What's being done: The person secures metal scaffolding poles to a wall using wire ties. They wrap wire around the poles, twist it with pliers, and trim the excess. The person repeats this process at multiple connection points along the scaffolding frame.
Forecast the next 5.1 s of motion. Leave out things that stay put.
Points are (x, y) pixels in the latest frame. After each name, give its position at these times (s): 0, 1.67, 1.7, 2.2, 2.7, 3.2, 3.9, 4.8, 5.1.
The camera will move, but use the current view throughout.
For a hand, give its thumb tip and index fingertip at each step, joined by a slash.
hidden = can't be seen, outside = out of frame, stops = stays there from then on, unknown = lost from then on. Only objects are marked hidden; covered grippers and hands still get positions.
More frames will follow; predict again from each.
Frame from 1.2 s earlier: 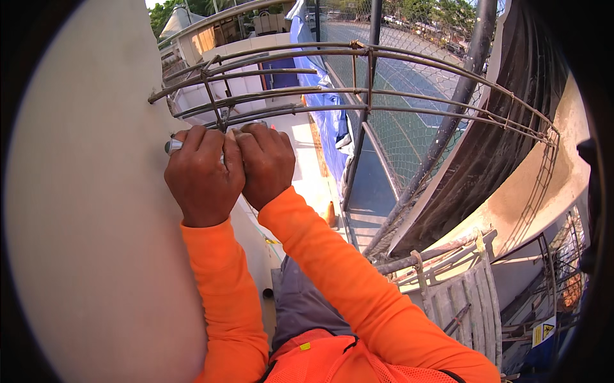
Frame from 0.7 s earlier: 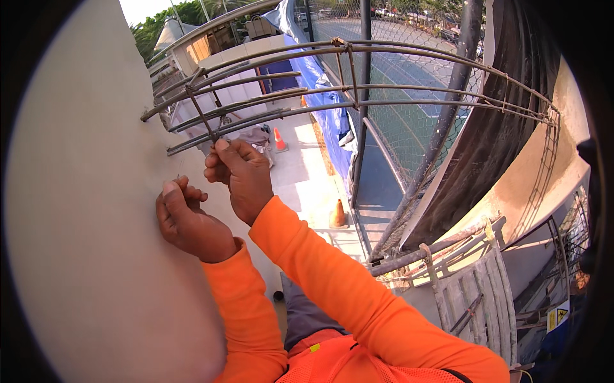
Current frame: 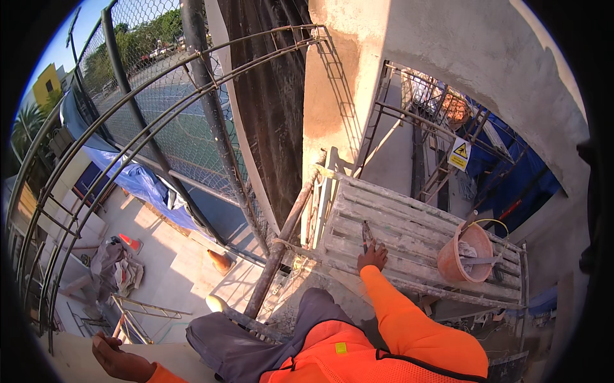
long-handled metal pliers: (368, 239) (85, 333) (86, 334) (87, 332) (88, 333) (93, 347) (100, 330) (201, 306) (344, 250)
left hand: (94, 336)/(96, 327) (71, 311)/(71, 316) (71, 310)/(72, 317) (73, 308)/(79, 313) (81, 310)/(82, 316) (82, 330)/(86, 326) (71, 305)/(79, 305) (190, 306)/(184, 292) (221, 315)/(214, 308)
right hand: (361, 255)/(377, 239) (125, 340)/(101, 317) (125, 339)/(99, 313) (130, 347)/(118, 328) (116, 346)/(115, 341) (134, 382)/(127, 373) (135, 344)/(126, 323) (227, 325)/(204, 307) (341, 277)/(340, 266)

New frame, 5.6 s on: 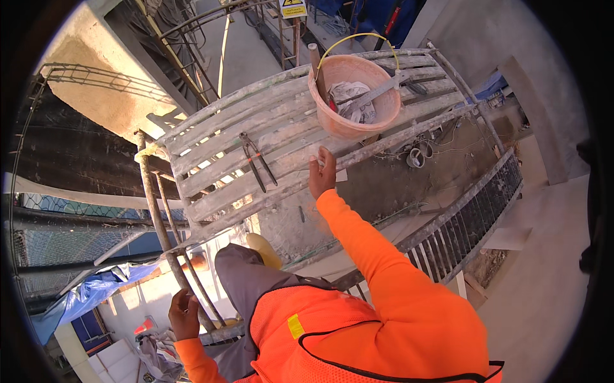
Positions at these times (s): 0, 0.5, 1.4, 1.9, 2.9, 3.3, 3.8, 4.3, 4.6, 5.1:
pink bucket with yellow handle and tools: (355, 97) (337, 97) (260, 112) stops
bundle of gray tie wires: (413, 86) (413, 86) (413, 86) (413, 86) (380, 90) (374, 92) (392, 105) (149, 279) (133, 296) (158, 220)
left hand: (194, 298)/(186, 290) (233, 275)/(226, 264) (297, 191)/(307, 169) (296, 196)/(310, 175) (296, 210)/(311, 178) (240, 294)/(232, 268) (247, 289)/(233, 267) (235, 314)/(214, 295) (220, 316)/(210, 307) (216, 336)/(215, 329)
right hand: (310, 158)/(323, 144) (352, 120)/(352, 118) (327, 156)/(338, 134) (403, 104)/(406, 92) (361, 133)/(365, 130) (368, 127)/(376, 124) (384, 112)/(370, 100) (205, 219)/(190, 210) (180, 247)/(172, 236) (197, 193)/(190, 191)

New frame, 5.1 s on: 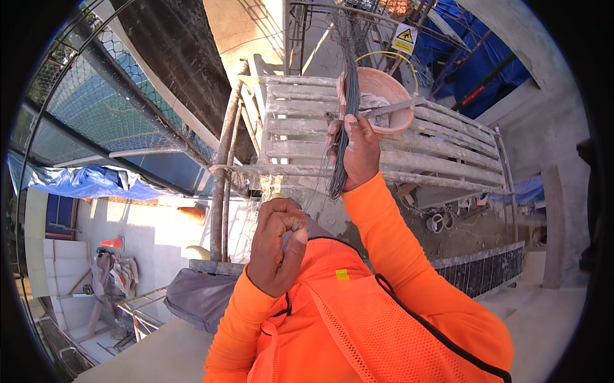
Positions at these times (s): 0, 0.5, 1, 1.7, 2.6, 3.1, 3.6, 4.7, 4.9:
bundle of gray tie wires: (350, 101) (414, 93) (376, 88) (439, 111) (429, 153) stops
long thin strand of tie wire: (315, 187) (144, 224) (293, 164) (224, 200) (225, 212) (169, 250) (180, 255) (263, 245) (269, 250)
left hand: (305, 228)/(300, 225) (99, 273)/(102, 264) (257, 170)/(272, 162) (201, 222)/(201, 219) (201, 209)/(179, 178) (186, 259)/(152, 240) (182, 269)/(162, 252) (241, 249)/(230, 250) (262, 258)/(248, 258)
right hand: (350, 114)/(340, 111) (416, 88)/(410, 93) (370, 97)/(361, 97) (430, 110)/(425, 108) (339, 181)/(343, 157) (208, 249)/(162, 247) (228, 237)/(176, 248) (296, 245)/(288, 241) (289, 254)/(277, 249)

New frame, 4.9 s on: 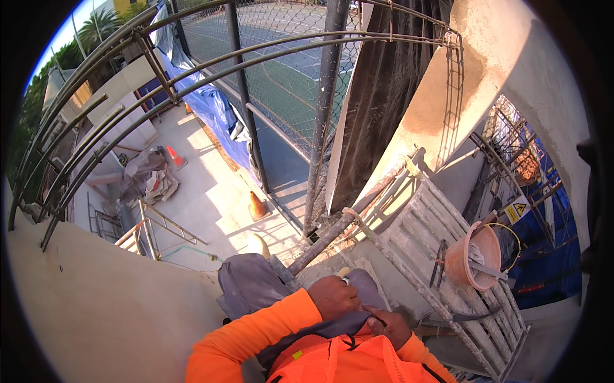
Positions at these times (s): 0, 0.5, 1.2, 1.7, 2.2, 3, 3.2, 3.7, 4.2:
long thin strand of tie wire: (366, 307) (367, 266) (364, 283) (385, 307) (392, 331) (373, 304) (368, 285) (342, 260) (290, 257)
left hand: (358, 309)/(347, 301) (348, 256)/(350, 245) (359, 273)/(348, 247) (383, 300)/(379, 273) (393, 324)/(392, 299) (373, 294)/(370, 267) (362, 280)/(346, 244) (337, 250)/(323, 217) (230, 193)/(238, 194)
right hand: (376, 320)/(368, 310) (380, 288)/(375, 279) (373, 297)/(369, 287) (389, 317)/(384, 309) (393, 339)/(388, 333) (376, 311)/(372, 303) (368, 295)/(364, 290) (346, 271)/(339, 269) (359, 302)/(350, 301)

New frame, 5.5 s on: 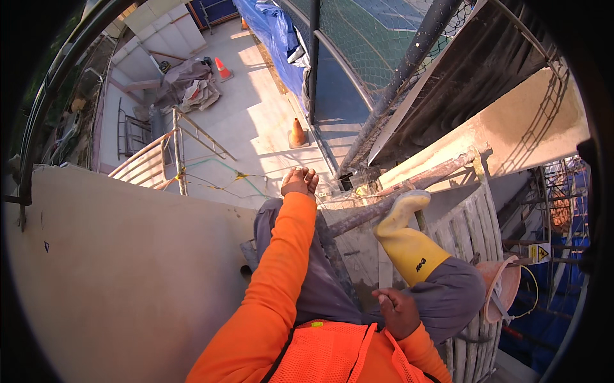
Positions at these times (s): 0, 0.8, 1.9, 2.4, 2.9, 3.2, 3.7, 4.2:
long thin strand of tie wire: (343, 244) (364, 252) (387, 225) (435, 217) (441, 218) (460, 245) (463, 201) (385, 187)
left hand: (298, 170)/(294, 167) (340, 160)/(343, 156) (313, 137)/(299, 126) (318, 136)/(323, 131) (320, 151)/(329, 150) (327, 170)/(338, 166) (329, 181)/(312, 168) (369, 97)/(377, 91)
right hand: (383, 299)/(377, 296) (392, 299)/(383, 301) (486, 295)/(489, 295) (507, 295)/(505, 294) (538, 291)/(543, 281) (562, 272)/(567, 264) (551, 215)/(554, 211) (388, 239)/(384, 216)

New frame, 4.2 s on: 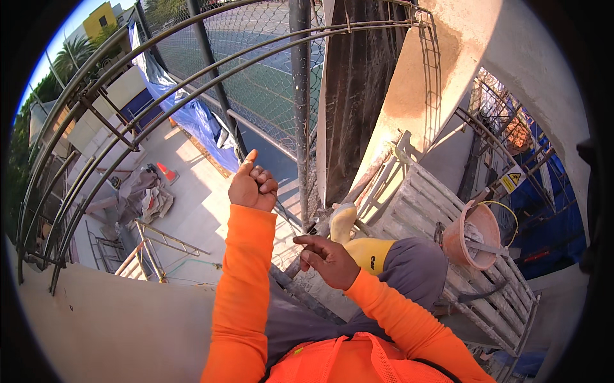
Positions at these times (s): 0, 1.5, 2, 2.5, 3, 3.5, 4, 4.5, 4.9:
long thin strand of tie wire: (286, 216) (254, 263) (257, 273) (243, 259) (252, 240) (284, 247) (323, 209) (324, 234) (335, 230)
left hand: (248, 161)/(252, 153) (186, 227)/(187, 227) (176, 218)/(180, 223) (170, 226)/(171, 233) (168, 219)/(170, 223) (186, 205)/(187, 203) (195, 188)/(200, 184) (186, 205)/(189, 200) (168, 243)/(168, 240)
right hand: (306, 252)/(297, 237) (319, 277)/(312, 273) (322, 287)/(314, 284) (321, 270)/(313, 268) (351, 241)/(342, 234) (396, 260)/(392, 250) (449, 228)/(443, 218) (464, 252)/(461, 242) (467, 233)/(467, 222)

